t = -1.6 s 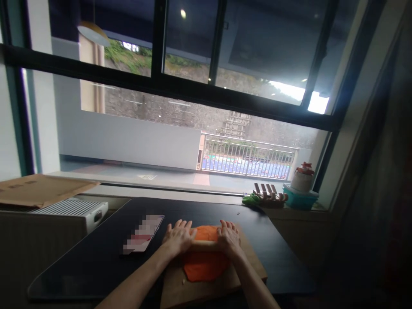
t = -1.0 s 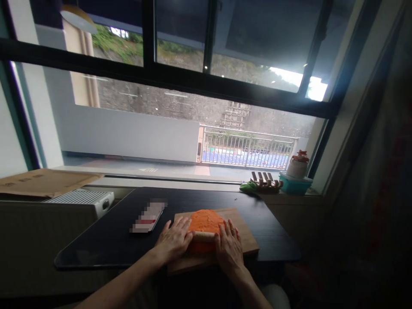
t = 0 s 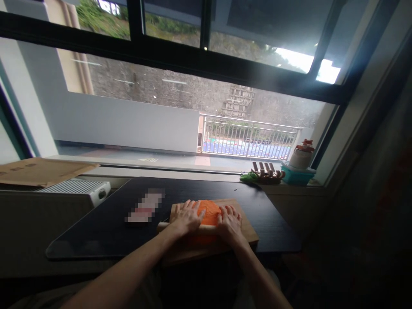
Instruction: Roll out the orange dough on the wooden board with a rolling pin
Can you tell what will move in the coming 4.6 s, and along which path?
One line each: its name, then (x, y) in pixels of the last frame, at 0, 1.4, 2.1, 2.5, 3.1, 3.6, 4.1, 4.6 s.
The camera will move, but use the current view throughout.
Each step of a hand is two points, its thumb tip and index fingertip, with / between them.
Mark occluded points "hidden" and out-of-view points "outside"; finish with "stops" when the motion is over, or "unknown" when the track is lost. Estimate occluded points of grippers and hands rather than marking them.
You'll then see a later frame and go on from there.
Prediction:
wooden rolling pin: (196, 229) (196, 230) (197, 228) (198, 213) (195, 225) (195, 218) stops
left hand: (204, 212)/(200, 202) (205, 213)/(200, 204) (202, 219)/(200, 206) (195, 204)/(194, 208) (196, 218)/(192, 221) (194, 213)/(191, 215) (192, 208)/(190, 203) (193, 211)/(190, 203)
right hand: (221, 215)/(220, 208) (222, 219)/(219, 210) (229, 218)/(227, 210) (219, 193)/(216, 189) (214, 207)/(213, 201) (212, 201)/(212, 194) (213, 202)/(213, 195) (212, 205)/(212, 200)

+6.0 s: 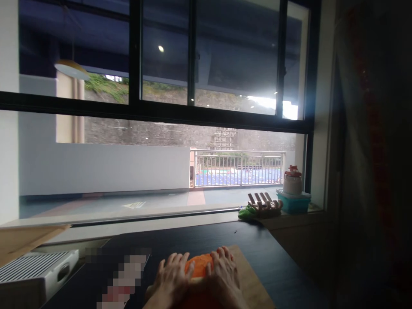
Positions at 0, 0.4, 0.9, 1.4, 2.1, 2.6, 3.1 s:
wooden rolling pin: (193, 286) (191, 279) (196, 288) (204, 279) (214, 269) (212, 280) (218, 271)
left hand: (191, 265)/(188, 256) (193, 253)/(190, 247) (194, 267)/(196, 262) (206, 246)/(207, 247) (223, 235)/(217, 231) (214, 267)/(218, 251) (220, 247)/(223, 245)
right hand: (212, 264)/(211, 257) (212, 255)/(210, 255) (212, 288)/(212, 283) (221, 288)/(215, 279) (233, 281)/(228, 268) (231, 293)/(225, 280) (236, 282)/(229, 273)

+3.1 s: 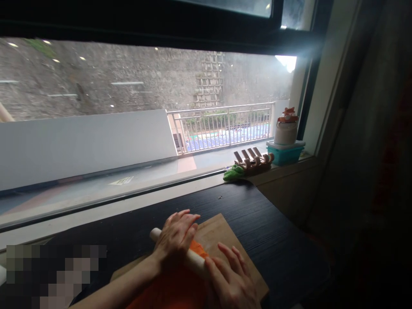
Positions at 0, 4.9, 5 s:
wooden rolling pin: (191, 259) (187, 286) (186, 283)
left hand: (194, 226)/(201, 219) (171, 272)/(178, 245) (171, 272)/(178, 245)

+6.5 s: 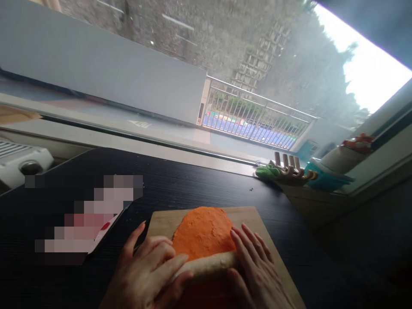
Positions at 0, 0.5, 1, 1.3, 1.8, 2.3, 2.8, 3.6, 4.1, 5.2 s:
wooden rolling pin: (200, 269) (201, 289) (196, 288) (188, 273) (199, 306) (196, 307) (189, 277) outside (164, 303) (167, 288)
left hand: (187, 275)/(190, 261) outside/(189, 279) outside/(185, 287) (163, 305)/(173, 276) outside outside outside/(153, 301) outside outside outside
right hand: (231, 260)/(230, 227) (221, 223)/(221, 207) (221, 217)/(222, 202) (212, 198)/(214, 187) (225, 224)/(226, 203) (222, 226)/(224, 205) (207, 206)/(212, 191) (209, 223)/(208, 207) (205, 216)/(203, 204) (208, 211)/(207, 196)

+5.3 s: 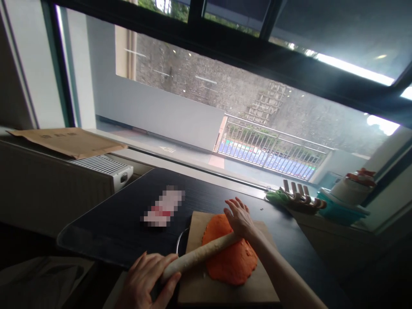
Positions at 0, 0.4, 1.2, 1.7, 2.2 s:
wooden rolling pin: (203, 252) (221, 254) (230, 274) (224, 269) (217, 260)
left hand: (180, 278)/(179, 259) (203, 274)/(208, 253) (213, 304)/(220, 277) (209, 292)/(214, 271) (198, 281)/(203, 262)
right hand: (227, 209)/(226, 201) (243, 219)/(238, 213) (243, 228)/(238, 220) (237, 224)/(236, 216) (226, 212)/(228, 204)

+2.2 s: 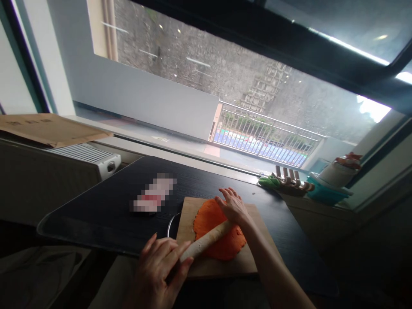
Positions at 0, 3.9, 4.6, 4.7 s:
wooden rolling pin: (207, 240) (217, 242) (221, 208) (220, 211)
left hand: (188, 259)/(192, 243) (192, 254)/(203, 240) (216, 192)/(211, 186) (217, 197)/(212, 190)
right hand: (217, 197)/(219, 190) (249, 223)/(247, 212) (243, 203)/(243, 194) (241, 209)/(242, 198)

